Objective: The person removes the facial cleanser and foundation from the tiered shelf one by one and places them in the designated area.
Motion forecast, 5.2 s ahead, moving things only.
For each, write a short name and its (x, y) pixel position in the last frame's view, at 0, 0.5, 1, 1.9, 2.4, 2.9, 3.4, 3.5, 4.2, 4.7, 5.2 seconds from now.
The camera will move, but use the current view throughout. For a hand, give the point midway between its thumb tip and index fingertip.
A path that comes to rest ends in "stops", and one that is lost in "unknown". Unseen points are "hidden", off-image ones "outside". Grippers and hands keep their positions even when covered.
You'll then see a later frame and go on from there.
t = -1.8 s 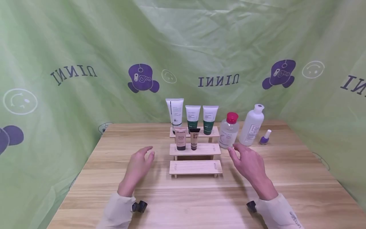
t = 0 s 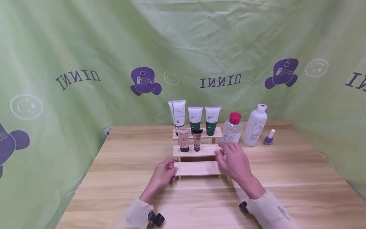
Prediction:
slim beige foundation tube with black cap: (197, 141) (197, 141) (198, 140) (206, 143) (235, 139) (250, 147) (245, 158) (244, 159) (238, 168) stops
right hand: (218, 150) (203, 140) (198, 141) (205, 145) (236, 143) (251, 147) (247, 158) (246, 159) (240, 168) stops

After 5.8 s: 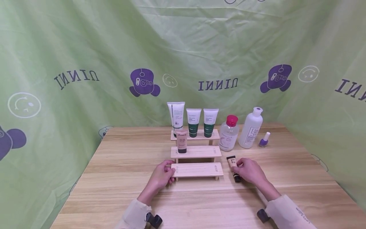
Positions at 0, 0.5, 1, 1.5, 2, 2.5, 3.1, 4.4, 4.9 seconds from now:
pink BB cream tube: (181, 142) (181, 142) (181, 142) (181, 142) (181, 142) (181, 142) (182, 141) (200, 139) (237, 139)
right hand: (236, 169) (237, 170) (236, 170) (240, 159) (211, 147) (189, 142) (183, 143) (201, 141) (239, 142)

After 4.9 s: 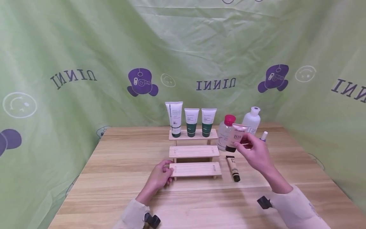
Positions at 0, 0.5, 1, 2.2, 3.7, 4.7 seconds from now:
pink BB cream tube: (235, 138) (253, 141) (252, 150) (246, 165) stops
right hand: (237, 142) (254, 143) (255, 153) (250, 167) (249, 167) (254, 162)

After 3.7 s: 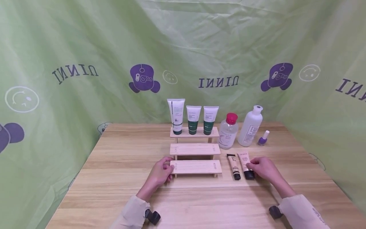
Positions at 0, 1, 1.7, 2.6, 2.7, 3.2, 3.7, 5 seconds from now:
white and green facial cleanser tube: (209, 120) (209, 120) (209, 120) (209, 120) (210, 121) (210, 120) (210, 120) (259, 129)
right hand: (250, 166) (255, 161) (240, 135) (210, 122) (210, 123) (208, 122) (208, 122) (257, 133)

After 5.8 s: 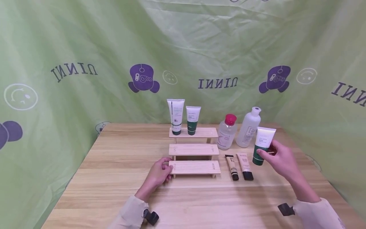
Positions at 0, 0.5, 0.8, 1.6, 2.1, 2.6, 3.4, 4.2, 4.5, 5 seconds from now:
white and green facial cleanser tube: (262, 146) (263, 154) (262, 158) (259, 162) (258, 164) (258, 165) stops
right hand: (262, 148) (264, 155) (263, 158) (260, 165) (260, 167) (259, 168) (261, 167) (239, 144) (221, 136) (201, 127)

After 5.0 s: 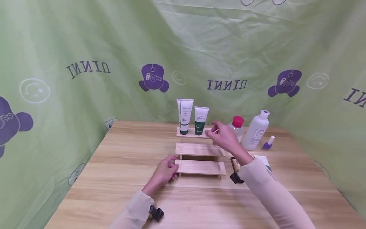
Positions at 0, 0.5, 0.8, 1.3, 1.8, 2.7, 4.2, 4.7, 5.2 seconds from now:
white and green facial cleanser tube: (201, 121) (200, 121) (200, 121) (200, 121) (209, 120) (255, 133) (280, 165) (278, 169) (278, 169)
right hand: (209, 127) (201, 120) (199, 123) (199, 123) (208, 123) (254, 137) (282, 167) (278, 171) (280, 171)

